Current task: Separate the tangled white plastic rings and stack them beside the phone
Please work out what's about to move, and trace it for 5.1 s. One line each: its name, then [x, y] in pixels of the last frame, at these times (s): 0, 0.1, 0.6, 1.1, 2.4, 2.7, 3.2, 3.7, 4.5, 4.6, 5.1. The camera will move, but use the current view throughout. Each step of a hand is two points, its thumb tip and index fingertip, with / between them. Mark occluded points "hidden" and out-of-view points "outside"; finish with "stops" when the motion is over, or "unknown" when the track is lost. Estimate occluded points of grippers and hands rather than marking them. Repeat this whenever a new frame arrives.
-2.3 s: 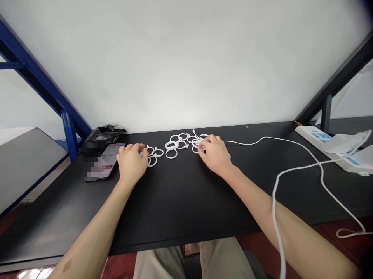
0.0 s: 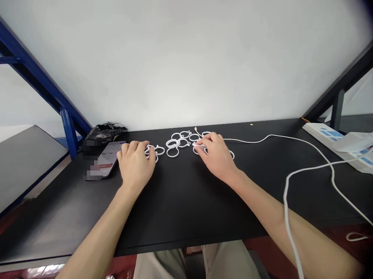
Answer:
white plastic ring: [199, 148] [194, 149] [179, 155] [176, 162] hidden hidden hidden hidden hidden hidden hidden
white plastic ring: hidden hidden hidden hidden [176, 159] [179, 157] [180, 161] [187, 152] [187, 159] [187, 160] [148, 145]
left hand: [152, 147]/[149, 144] [161, 148]/[161, 147] [173, 151]/[170, 152] [173, 156]/[173, 159] [158, 149]/[150, 142] [159, 147]/[158, 145] [155, 141]/[155, 139] [184, 153]/[183, 151] [182, 157]/[185, 157] [182, 158]/[185, 158] [151, 140]/[151, 142]
right hand: [197, 146]/[196, 146] [191, 150]/[189, 149] [181, 156]/[181, 149] [181, 159]/[175, 159] [184, 160]/[180, 164] [184, 162]/[182, 164] [185, 157]/[180, 155] [191, 149]/[192, 151] [190, 155]/[188, 159] [190, 156]/[188, 161] [183, 163]/[178, 158]

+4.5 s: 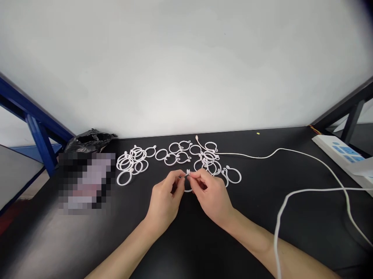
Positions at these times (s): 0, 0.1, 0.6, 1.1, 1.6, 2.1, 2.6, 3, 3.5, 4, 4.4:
white plastic ring: [188, 183] [187, 185] [141, 162] hidden hidden hidden hidden hidden hidden hidden hidden
white plastic ring: [161, 154] [161, 154] [161, 154] [159, 157] [182, 175] [185, 175] [184, 178] [184, 183] [135, 160] hidden hidden
white plastic ring: hidden hidden hidden hidden hidden hidden hidden hidden hidden [206, 158] [183, 173]
left hand: [181, 180]/[184, 178] [182, 182]/[185, 180] [144, 157]/[145, 157] [160, 164]/[161, 163] [178, 174]/[184, 178] [183, 178]/[179, 176] [180, 177]/[181, 178] [180, 179]/[180, 183] [139, 157]/[138, 157] [142, 157]/[140, 155] [178, 173]/[178, 168]
right hand: [191, 178]/[188, 182] [191, 180]/[188, 185] [182, 188]/[177, 180] [180, 193]/[176, 196] [190, 173]/[185, 167] [191, 175]/[190, 170] [190, 176]/[185, 174] [189, 180]/[182, 177] [203, 161]/[204, 155] [204, 160]/[201, 158] [184, 185]/[179, 182]

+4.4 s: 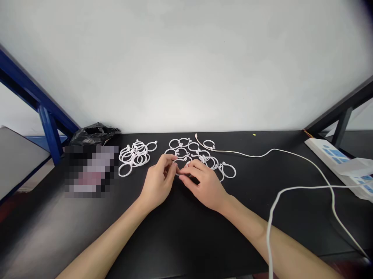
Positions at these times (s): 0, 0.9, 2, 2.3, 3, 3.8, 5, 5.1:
white plastic ring: [182, 166] [182, 169] [160, 159] [140, 154] hidden hidden hidden hidden
white plastic ring: hidden hidden [197, 162] [197, 163] [182, 169] [183, 170] [136, 151] hidden
white plastic ring: [182, 153] [182, 153] [182, 153] [182, 153] [182, 153] [182, 153] [184, 160] [185, 163]
left hand: [177, 165]/[178, 161] [178, 167]/[177, 168] [156, 155]/[156, 156] [145, 152]/[144, 151] [176, 166]/[175, 168] [179, 168]/[178, 168] [142, 146]/[137, 145] [147, 149]/[143, 146]
right hand: [183, 176]/[178, 174] [187, 169]/[186, 166] [191, 166]/[189, 162] [193, 167]/[193, 168] [181, 176]/[183, 163] [188, 168]/[187, 166] [186, 172]/[183, 171] [187, 173]/[185, 174]

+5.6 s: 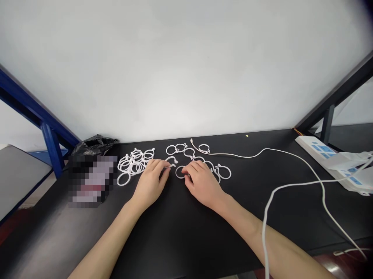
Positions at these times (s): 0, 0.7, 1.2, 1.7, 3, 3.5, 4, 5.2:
white plastic ring: [170, 162] [180, 175] [179, 183] [127, 160] hidden hidden hidden hidden
white plastic ring: [182, 172] [182, 172] [182, 172] [182, 172] [177, 175] [180, 178] [157, 163] hidden
left hand: [169, 169]/[171, 169] [175, 174]/[175, 175] [176, 180]/[176, 185] [131, 154]/[131, 156] [172, 171]/[172, 171] [175, 175]/[174, 179] [151, 160]/[151, 161] [174, 169]/[173, 169]
right hand: [188, 174]/[182, 175] [185, 171]/[182, 173] [183, 179]/[181, 182] [182, 177]/[182, 170] [181, 175]/[182, 173] [185, 174]/[183, 176] [190, 165]/[187, 163] [182, 171]/[186, 169]

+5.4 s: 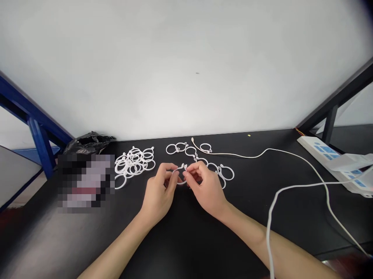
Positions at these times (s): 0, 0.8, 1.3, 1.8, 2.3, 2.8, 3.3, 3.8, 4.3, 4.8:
white plastic ring: [181, 175] [181, 179] [127, 159] hidden hidden hidden hidden hidden hidden hidden
white plastic ring: hidden [202, 163] [202, 163] [198, 168] [184, 171] [178, 170] [168, 164] [179, 172] [178, 175] [127, 157]
white plastic ring: hidden hidden hidden hidden [191, 185] [186, 192] [187, 188] stops
left hand: [177, 171]/[176, 171] [177, 175]/[176, 178] [131, 153]/[128, 151] [171, 170]/[172, 169] [177, 172]/[179, 172] [172, 167]/[172, 168] [163, 160]/[163, 162] [174, 170]/[173, 171] [175, 173]/[174, 172] [131, 152]/[131, 152]
right hand: [185, 173]/[186, 172] [184, 174]/[181, 177] [201, 162]/[202, 159] [191, 172]/[195, 166] [182, 177]/[181, 164] [177, 182]/[181, 168] [187, 171]/[185, 169] [186, 173]/[182, 166] [186, 173]/[179, 170] [194, 174]/[197, 180]

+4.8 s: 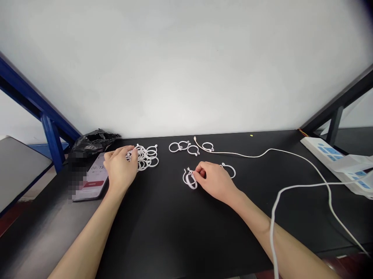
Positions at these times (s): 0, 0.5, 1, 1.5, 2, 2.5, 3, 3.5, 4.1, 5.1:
white plastic ring: [191, 177] [189, 172] [193, 166] [189, 167] [184, 172] [184, 176] [133, 155] hidden hidden hidden
white plastic ring: [190, 181] [192, 184] [188, 180] [178, 180] [178, 180] [178, 180] [177, 179] [177, 171] [182, 170] [137, 156]
left hand: [135, 149]/[135, 150] [188, 179]/[185, 175] [180, 179]/[185, 176] [184, 172]/[183, 169] [178, 170]/[180, 169] [179, 173]/[181, 176] [138, 150]/[134, 149] [171, 163]/[170, 166] [179, 168]/[177, 168] [143, 150]/[141, 150]
right hand: [196, 172]/[199, 178] [195, 169]/[196, 173] [198, 161]/[198, 162] [195, 162]/[193, 161] [189, 169]/[187, 169] [188, 172]/[186, 173] [177, 192]/[177, 184] [183, 179]/[180, 178] [187, 168]/[186, 166] [192, 165]/[191, 159]

